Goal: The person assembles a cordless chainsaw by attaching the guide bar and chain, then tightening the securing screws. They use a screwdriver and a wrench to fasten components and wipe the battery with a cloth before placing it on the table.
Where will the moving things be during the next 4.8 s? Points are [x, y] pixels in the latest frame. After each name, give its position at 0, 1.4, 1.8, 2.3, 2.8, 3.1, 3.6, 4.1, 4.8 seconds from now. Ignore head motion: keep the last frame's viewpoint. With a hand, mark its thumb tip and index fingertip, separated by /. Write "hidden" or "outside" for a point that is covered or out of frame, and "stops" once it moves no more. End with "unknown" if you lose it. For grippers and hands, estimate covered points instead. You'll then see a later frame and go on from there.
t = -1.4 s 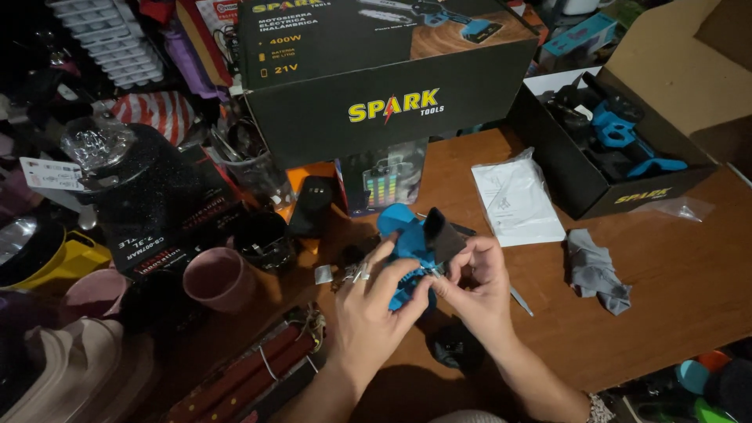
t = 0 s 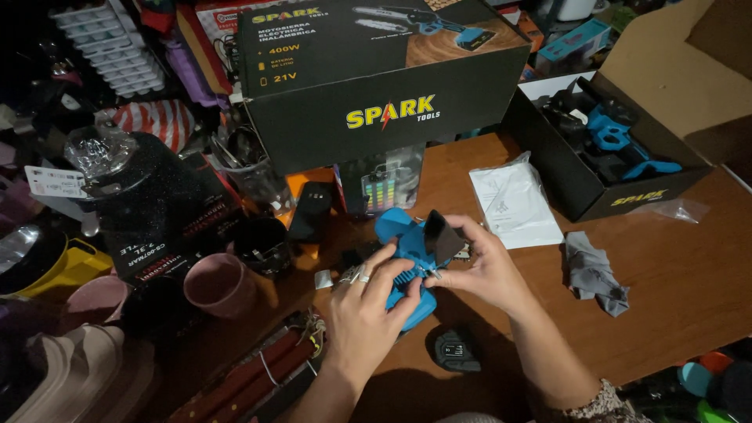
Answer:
right hand: [427, 282]/[430, 226] [427, 281]/[424, 227] [423, 282]/[425, 223] [425, 287]/[423, 219] [425, 290]/[430, 217] [425, 286]/[424, 218] [418, 278]/[414, 221] stops

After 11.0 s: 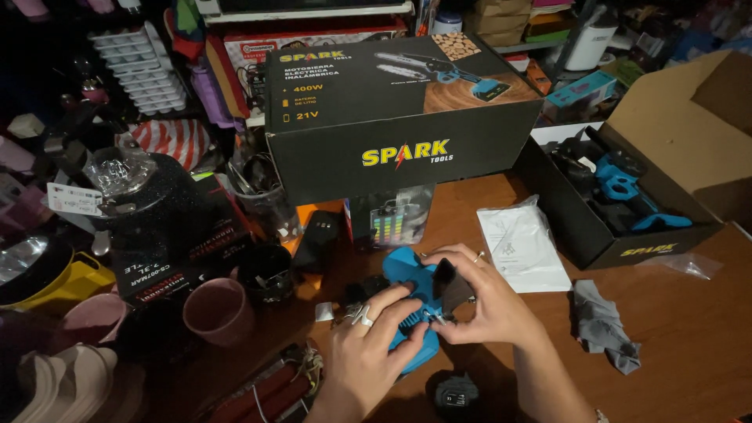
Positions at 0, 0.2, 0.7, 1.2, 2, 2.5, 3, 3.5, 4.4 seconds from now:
right hand: [431, 321]/[422, 262] [432, 324]/[422, 263] [431, 324]/[421, 263] [431, 324]/[422, 262] [433, 326]/[424, 261] [432, 324]/[423, 262] [429, 333]/[423, 262] [440, 329]/[436, 255] [432, 329]/[448, 319]

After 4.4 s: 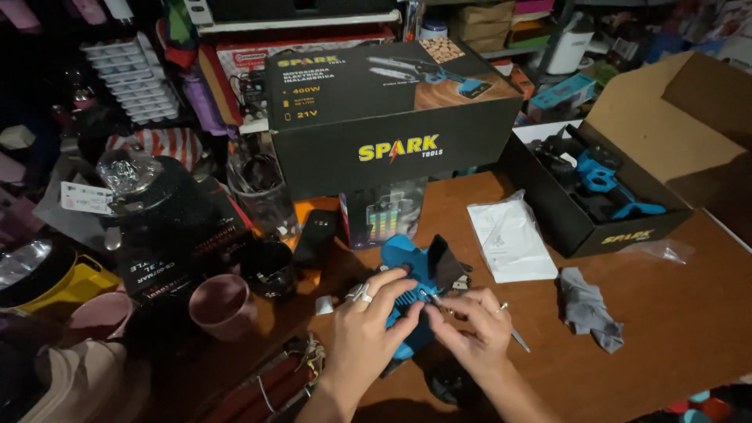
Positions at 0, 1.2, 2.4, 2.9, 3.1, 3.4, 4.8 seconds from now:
small silver wrench: [515, 334] [515, 334] [515, 334] [515, 334] [515, 334] [515, 334] [498, 310]
right hand: [427, 309]/[441, 298] [431, 306]/[439, 308] [424, 307]/[431, 303] [424, 306]/[433, 305] [424, 307]/[433, 305] [424, 306]/[432, 305] [497, 316]/[506, 310]

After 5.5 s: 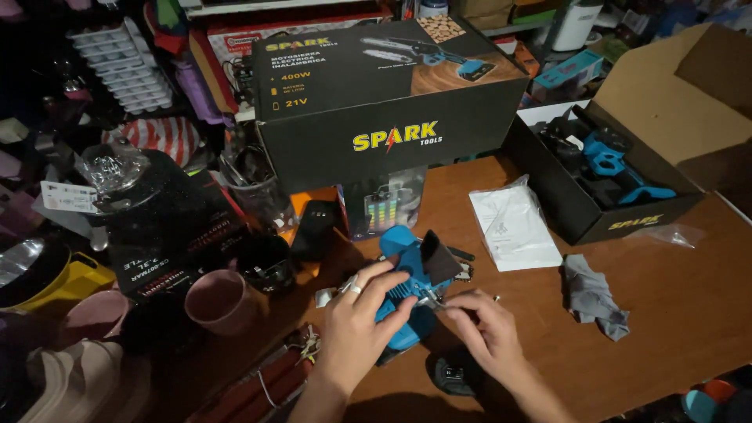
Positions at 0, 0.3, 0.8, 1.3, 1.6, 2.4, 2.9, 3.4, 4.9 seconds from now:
blue cordless mini chainsaw: [412, 280] [413, 279] [411, 279] [411, 279] [411, 279] [412, 281] [410, 283] [408, 290] [400, 296]
small silver wrench: [457, 305] [456, 303] [451, 305] [447, 304] [446, 305] [487, 335] [509, 253] [480, 305] [480, 305]
left hand: [410, 298]/[407, 277] [410, 300]/[407, 277] [405, 303]/[407, 278] [405, 303]/[405, 277] [405, 304]/[405, 278] [404, 304]/[407, 279] [404, 305]/[405, 282] [399, 310]/[397, 284] [397, 334]/[377, 332]
right hand: [452, 313]/[448, 307] [453, 310]/[452, 304] [450, 311]/[447, 305] [446, 313]/[444, 307] [445, 315]/[443, 309] [487, 323]/[484, 321] [518, 270]/[507, 270] [479, 297]/[483, 273] [473, 285]/[474, 264]

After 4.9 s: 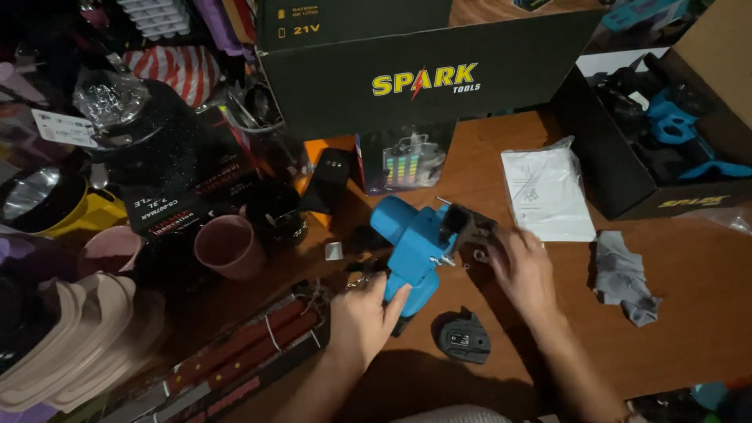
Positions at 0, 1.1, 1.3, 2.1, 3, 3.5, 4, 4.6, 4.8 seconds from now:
blue cordless mini chainsaw: [414, 253] [416, 244] [407, 248] [395, 240] [395, 240] [395, 240] [403, 246] stops
black-handled screwdriver: [472, 215] [568, 202] [552, 216] [445, 253] [414, 257] [418, 261] [531, 233] [491, 252] [487, 251]
left hand: [406, 290]/[386, 286] [415, 260]/[403, 204] [414, 257]/[391, 197] [398, 270]/[406, 249] [388, 262]/[398, 253] [399, 266]/[400, 253] [415, 262]/[386, 218] [420, 260]/[404, 207] [422, 260]/[404, 208]
right hand: [493, 249]/[497, 228] [618, 200]/[615, 193] [627, 210]/[617, 202] [478, 258]/[478, 237] [458, 258]/[446, 237] [448, 264]/[437, 244] [577, 230]/[564, 222] [514, 266]/[519, 247] [506, 269]/[513, 247]

